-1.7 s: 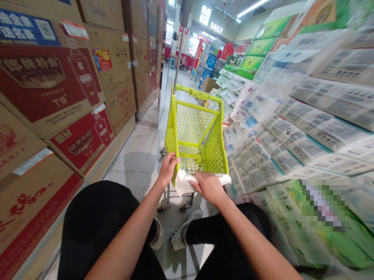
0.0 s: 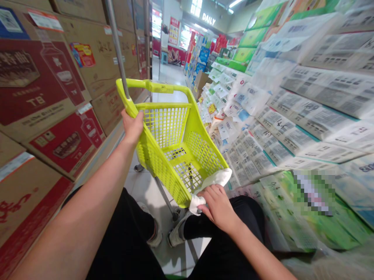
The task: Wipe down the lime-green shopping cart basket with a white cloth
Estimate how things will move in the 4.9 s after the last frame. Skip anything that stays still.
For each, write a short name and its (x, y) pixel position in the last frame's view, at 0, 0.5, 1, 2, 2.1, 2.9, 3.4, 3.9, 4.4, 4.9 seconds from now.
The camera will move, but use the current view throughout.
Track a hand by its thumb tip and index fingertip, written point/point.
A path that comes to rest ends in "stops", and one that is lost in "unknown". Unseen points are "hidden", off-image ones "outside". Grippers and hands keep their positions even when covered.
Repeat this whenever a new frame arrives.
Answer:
lime-green shopping cart: (175, 142) (169, 140) (160, 136) (157, 132) (159, 132) (161, 133) (162, 133) (158, 130) (159, 128) (156, 127)
white cloth: (210, 187) (218, 170) (218, 159) (188, 153) (188, 151) (185, 152) (209, 155) (189, 151) (202, 153) (198, 153)
left hand: (143, 114)/(131, 111) (142, 120)/(120, 115) (149, 138)/(122, 132) (145, 146)/(134, 144) (147, 145)/(136, 144) (151, 145)/(142, 144) (152, 145)/(144, 144) (147, 143)/(139, 142) (146, 140)/(122, 134) (157, 138)/(157, 132)
right hand: (197, 207)/(198, 198) (204, 187)/(209, 187) (204, 162)/(208, 164) (191, 152)/(189, 147) (190, 149)/(187, 148) (181, 143)/(185, 148) (202, 146)/(202, 149) (190, 143)/(189, 149) (199, 143)/(200, 148) (197, 144)/(198, 149)

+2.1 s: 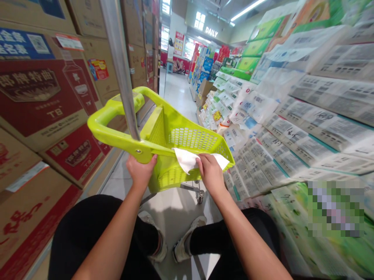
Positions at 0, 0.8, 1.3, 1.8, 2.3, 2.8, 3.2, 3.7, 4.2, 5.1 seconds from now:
lime-green shopping cart: (168, 142) (170, 143) (171, 142) (167, 140) (168, 138) (165, 137) (168, 137) (168, 136) (166, 134) (182, 128)
white cloth: (198, 161) (193, 161) (218, 164) (197, 161) (210, 162) (205, 162) (195, 159) (215, 163) (186, 153) (213, 145)
left hand: (156, 155)/(144, 153) (160, 155)/(150, 153) (161, 155)/(153, 154) (155, 152)/(148, 151) (155, 150)/(133, 144) (167, 148)/(167, 142) (172, 149)/(171, 147) (174, 152)/(171, 143) (165, 147)/(163, 137) (179, 127)/(174, 134)
right hand: (199, 160)/(196, 158) (190, 153)/(193, 158) (211, 155)/(210, 158) (199, 153)/(197, 159) (207, 152)/(208, 156) (205, 153)/(206, 158) (175, 146)/(176, 151) (218, 154)/(216, 158) (173, 145)/(178, 147) (202, 136)/(203, 143)

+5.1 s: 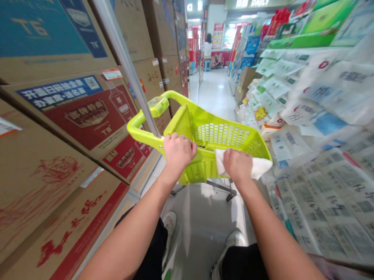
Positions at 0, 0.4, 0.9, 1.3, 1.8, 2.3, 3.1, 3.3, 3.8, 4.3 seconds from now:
lime-green shopping cart: (199, 140) (195, 137) (197, 141) (198, 141) (193, 140) (191, 141) stops
white cloth: (243, 163) (226, 158) (220, 158) (242, 159) (213, 157) (216, 158) (232, 158) (229, 158) (235, 160) (240, 158)
left hand: (192, 141)/(188, 148) (193, 139)/(189, 144) (191, 140)/(188, 148) (193, 144)/(188, 147) (189, 141)/(185, 145) (190, 142)/(187, 146) (184, 142)/(180, 147) (188, 140)/(185, 146) (185, 139)/(182, 146) (184, 142)/(181, 147)
right hand: (226, 150)/(228, 158) (219, 143)/(224, 152) (194, 143)/(197, 149) (245, 149)/(247, 156) (204, 145)/(206, 150) (193, 148)/(194, 150) (223, 148)/(223, 153) (214, 147)/(213, 151) (221, 148)/(220, 151) (241, 151)/(241, 157)

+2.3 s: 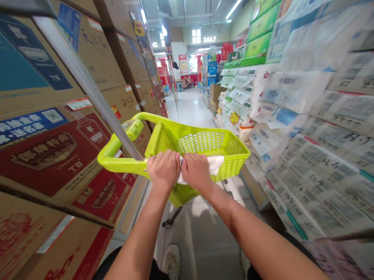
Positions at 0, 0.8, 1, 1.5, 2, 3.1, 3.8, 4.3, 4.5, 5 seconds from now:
lime-green shopping cart: (178, 154) (176, 158) (178, 155) (176, 155) (176, 155) (188, 146) (190, 150) (187, 151) (187, 151) (190, 146)
white cloth: (207, 166) (222, 162) (219, 162) (226, 163) (230, 160) (188, 178) (207, 176) (196, 198) (190, 195) (213, 182)
left hand: (178, 155)/(175, 161) (171, 157)/(169, 163) (175, 154)/(174, 161) (172, 154)/(170, 161) (172, 157)/(170, 163) (179, 154)/(160, 143) (177, 161)/(170, 148) (192, 196)/(191, 190) (177, 196)/(179, 193) (181, 167)/(166, 152)
right hand: (182, 161)/(184, 163) (212, 154)/(213, 159) (203, 155)/(203, 159) (209, 155)/(209, 158) (228, 153)/(230, 159) (192, 185)/(197, 177) (211, 177)/(211, 179) (200, 187)/(200, 190) (199, 183)/(206, 186) (182, 197)/(187, 190)

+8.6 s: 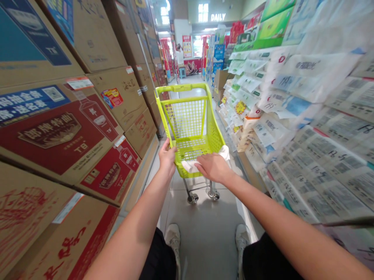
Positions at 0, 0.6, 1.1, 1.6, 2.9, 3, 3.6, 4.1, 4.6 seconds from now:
lime-green shopping cart: (191, 130) (187, 135) (196, 140) (201, 138) (200, 126) (199, 127) (199, 129) (194, 131) (196, 132)
white cloth: (206, 161) (191, 172) (207, 167) (217, 163) (212, 140) (207, 143) (220, 129) (208, 145) (225, 134)
left hand: (179, 149)/(171, 137) (161, 152)/(160, 137) (195, 171)/(195, 161) (210, 189)/(196, 185) (199, 170)/(202, 160) (190, 159)/(188, 147) (185, 162)/(184, 165) (175, 166)/(167, 165) (175, 169)/(168, 171)
right hand: (194, 166)/(198, 165) (201, 168)/(204, 169) (209, 150)/(211, 135) (219, 145)/(224, 139) (233, 136)/(232, 130) (226, 136)/(227, 127) (210, 139)/(206, 137) (183, 159)/(179, 149) (204, 137)/(203, 140)

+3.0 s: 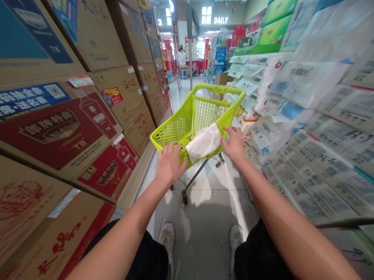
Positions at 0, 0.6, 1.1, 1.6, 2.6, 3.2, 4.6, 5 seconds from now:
lime-green shopping cart: (196, 128) (196, 130) (191, 131) (192, 132) (209, 137) (215, 135) (213, 136) (218, 136)
white cloth: (203, 143) (216, 130) (203, 145) (220, 135) (207, 157) (230, 148) (235, 147) (207, 158)
left hand: (186, 158)/(184, 147) (181, 161)/(180, 164) (171, 165)/(164, 164) (171, 168)/(164, 169) (175, 162)/(172, 158) (183, 158)/(177, 156) (180, 161)/(175, 157) (181, 163)/(178, 157)
right hand: (222, 137)/(223, 129) (206, 140)/(202, 137) (179, 157)/(175, 148) (200, 137)/(200, 140) (177, 153)/(188, 155) (206, 141)/(210, 146) (212, 138)/(215, 142) (193, 149)/(199, 152)

